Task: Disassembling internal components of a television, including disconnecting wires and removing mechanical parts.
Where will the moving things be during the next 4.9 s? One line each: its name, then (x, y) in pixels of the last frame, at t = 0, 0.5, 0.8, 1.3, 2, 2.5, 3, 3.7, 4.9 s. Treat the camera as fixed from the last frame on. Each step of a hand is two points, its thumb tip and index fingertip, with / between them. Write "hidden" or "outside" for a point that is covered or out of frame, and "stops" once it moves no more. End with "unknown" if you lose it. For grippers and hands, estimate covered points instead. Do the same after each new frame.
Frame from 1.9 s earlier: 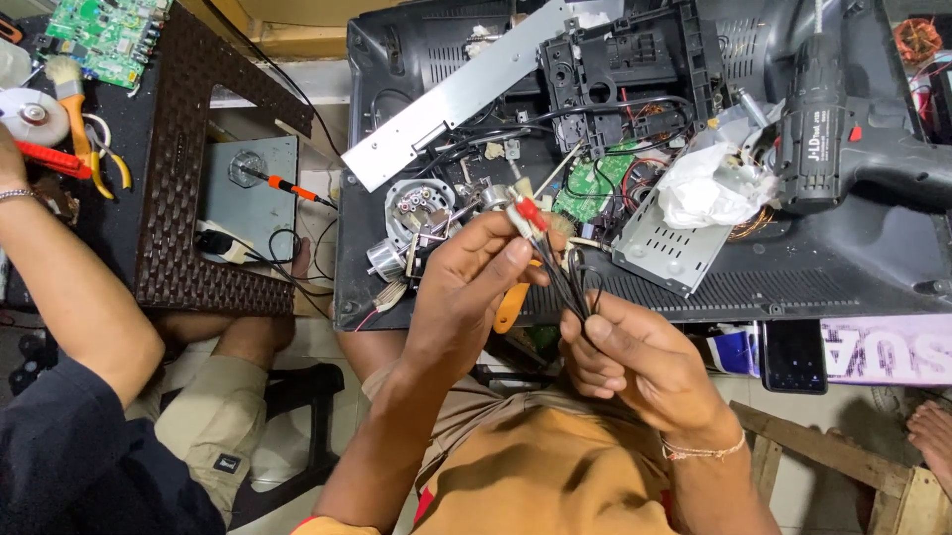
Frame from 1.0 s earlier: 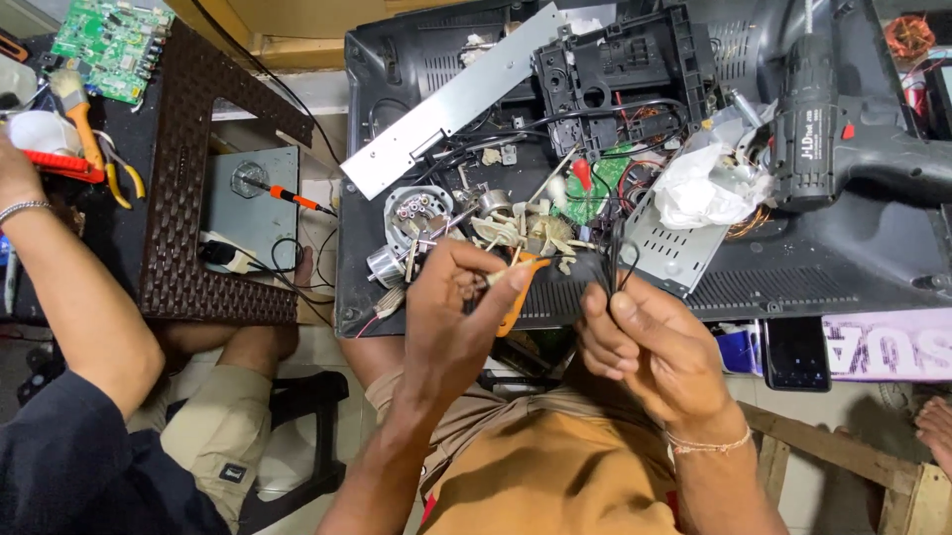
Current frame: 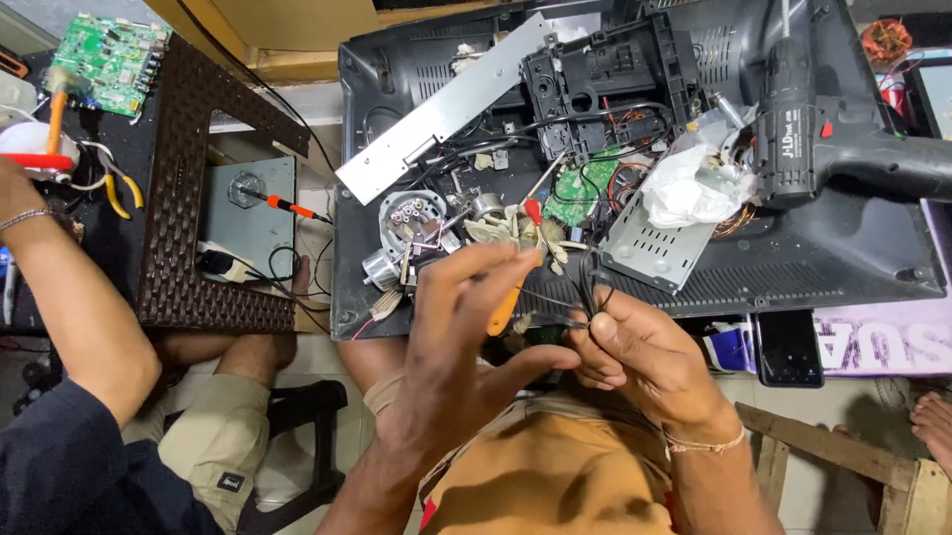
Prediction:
black RCA cable with red, white and yellow plugs: (585, 288) (595, 269) (597, 266) (601, 265) (589, 265) (582, 269) (576, 283) (588, 270) (539, 304)
left hand: (567, 357)/(530, 260) (542, 292)/(559, 296) (538, 280)/(549, 247) (561, 293)/(568, 275) (553, 274)/(555, 259) (550, 277)/(552, 258) (553, 288)/(555, 279) (521, 294)/(536, 279) (502, 288)/(514, 266)
right hand: (599, 323)/(573, 332) (602, 294)/(570, 301) (600, 286)/(568, 290) (604, 280)/(562, 274) (596, 285)/(557, 284) (593, 288)/(557, 287) (561, 307)/(562, 313) (581, 291)/(569, 311) (543, 336)/(540, 344)

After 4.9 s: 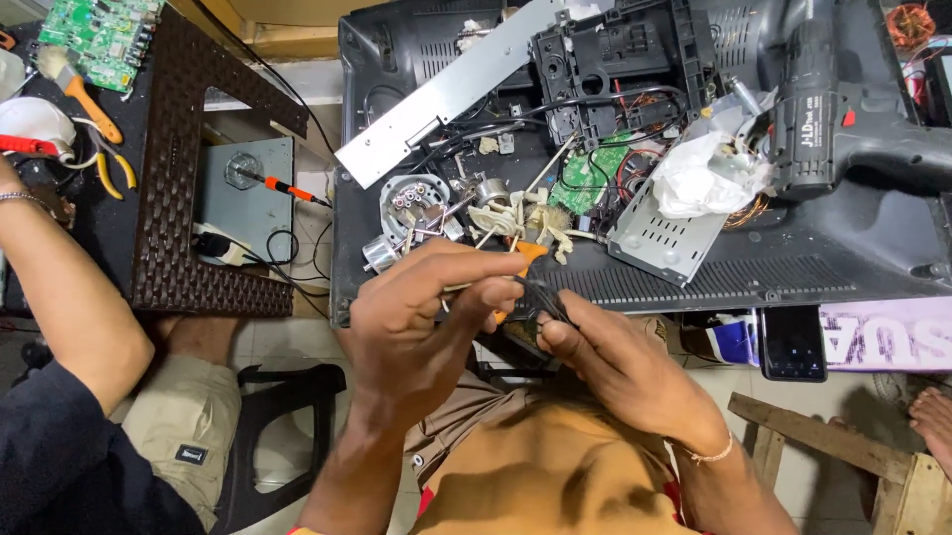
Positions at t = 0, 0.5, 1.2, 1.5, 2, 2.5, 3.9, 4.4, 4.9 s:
black RCA cable with red, white and yellow plugs: (544, 300) (611, 283) (639, 247) (622, 259) (573, 328) (576, 317) (579, 259) (579, 257) (595, 236)
left hand: (508, 286)/(520, 262) (566, 283)/(566, 264) (609, 342)/(606, 330) (607, 353)/(599, 339) (591, 304)/(594, 292) (578, 282)/(582, 280) (567, 279)/(555, 288) (559, 274)/(552, 275) (588, 306)/(597, 268)
right hand: (547, 332)/(543, 340) (616, 321)/(599, 333) (652, 258)/(648, 281) (628, 264)/(616, 262) (572, 326)/(539, 324) (574, 329)/(604, 327) (600, 265)/(579, 269) (608, 271)/(580, 259) (611, 250)/(597, 228)

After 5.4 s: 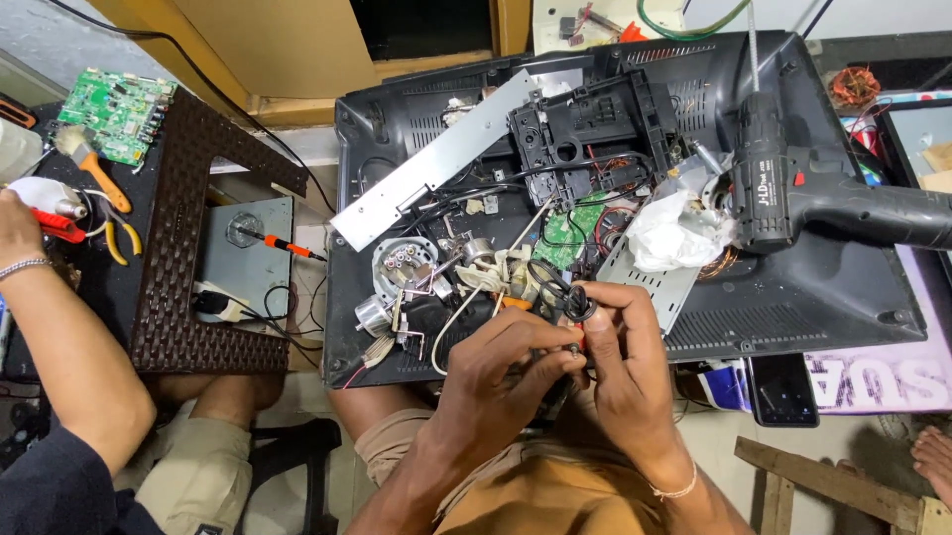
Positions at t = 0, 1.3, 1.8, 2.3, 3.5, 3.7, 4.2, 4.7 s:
black RCA cable with red, white and yellow plugs: (570, 300) (585, 300) (578, 305) (573, 301) (577, 317) (566, 321) (568, 333) (590, 349)
left hand: (572, 359)/(574, 345) (570, 335)/(573, 330) (553, 322)/(554, 302) (530, 319)/(530, 304) (564, 354)/(564, 341) (555, 346)/(559, 333) (543, 354)/(544, 340) (555, 372)/(560, 365)
right hand: (601, 317)/(585, 290) (610, 325)/(589, 295) (578, 335)/(580, 292) (586, 325)/(575, 295) (598, 328)/(572, 308) (595, 338)/(565, 312) (597, 360)/(576, 313) (616, 360)/(590, 333)

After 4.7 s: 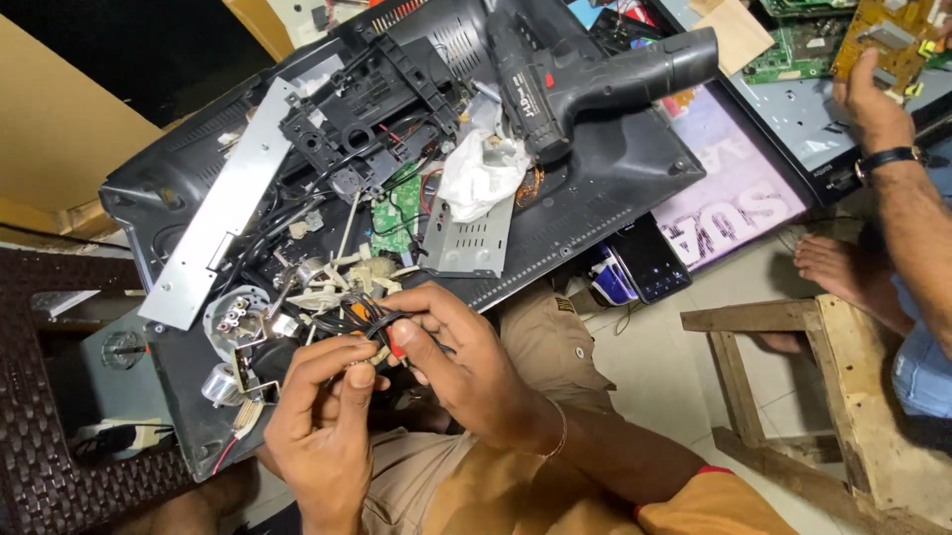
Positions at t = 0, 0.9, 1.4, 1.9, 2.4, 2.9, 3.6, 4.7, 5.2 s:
black RCA cable with red, white and yellow plugs: (384, 327) (361, 347) (289, 336) (317, 340) (327, 338) stops
left hand: (359, 365)/(370, 354) (349, 377)/(340, 363) (314, 358)/(307, 346) (353, 354)/(330, 346) (360, 345)/(335, 341) (360, 351)/(336, 345) (363, 356)/(337, 346) (355, 355)/(335, 349) (362, 358)/(340, 354)
right hand: (397, 328)/(380, 312) (409, 413)/(397, 334) (605, 295)/(596, 290) (622, 237)/(638, 226) (625, 253)/(632, 232) (618, 275)/(658, 234) (612, 280)/(656, 233) (628, 303)/(670, 253) (641, 282)/(645, 279)

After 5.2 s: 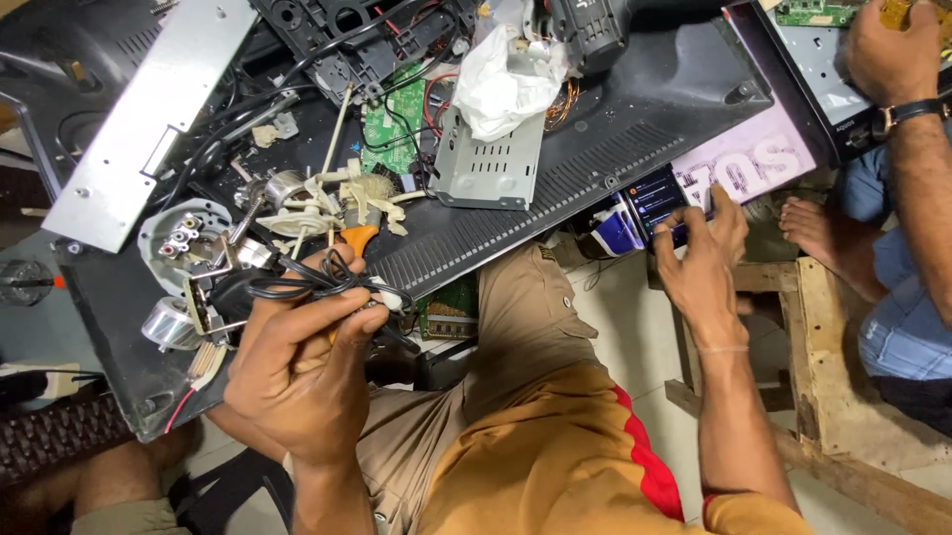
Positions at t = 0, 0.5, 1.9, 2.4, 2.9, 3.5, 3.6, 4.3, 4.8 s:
right hand: (664, 232)/(666, 230) (664, 233)/(664, 224) (667, 182)/(669, 174) (684, 180)/(686, 156) (697, 202)/(692, 177) (705, 240)/(689, 231) (700, 238)/(686, 233) (697, 241)/(684, 234) (687, 236)/(672, 227)

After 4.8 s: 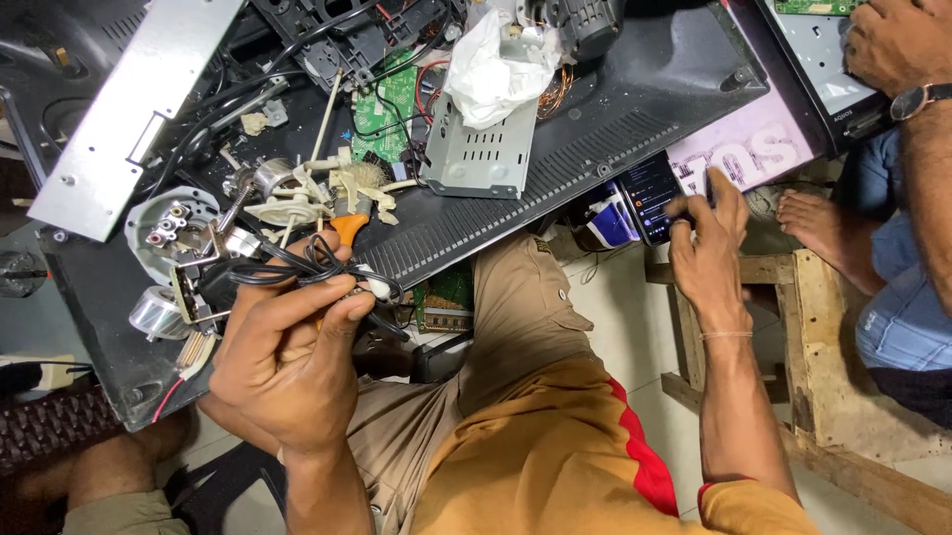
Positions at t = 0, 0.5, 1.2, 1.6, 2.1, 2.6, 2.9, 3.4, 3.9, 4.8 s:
black RCA cable with red, white and yellow plugs: (315, 267) (315, 269) (305, 270) (285, 269) (234, 258) (223, 205) (249, 176) (276, 136) (280, 142) (291, 155)
left hand: (367, 288)/(338, 278) (361, 290)/(334, 281) (364, 290)/(334, 281) (338, 286)/(312, 280) (225, 290)/(238, 274) (184, 222)/(198, 206) (208, 231)/(218, 221) (193, 277)/(216, 265) (182, 293)/(209, 279) (276, 229)/(259, 205)
right hand: (683, 225)/(668, 216) (695, 230)/(674, 195) (732, 204)/(727, 160) (546, 212)/(519, 189) (256, 310)/(232, 196) (233, 260)/(241, 170) (248, 210)/(242, 183) (292, 159)/(282, 130) (329, 165)/(320, 136) (317, 167)/(340, 123)

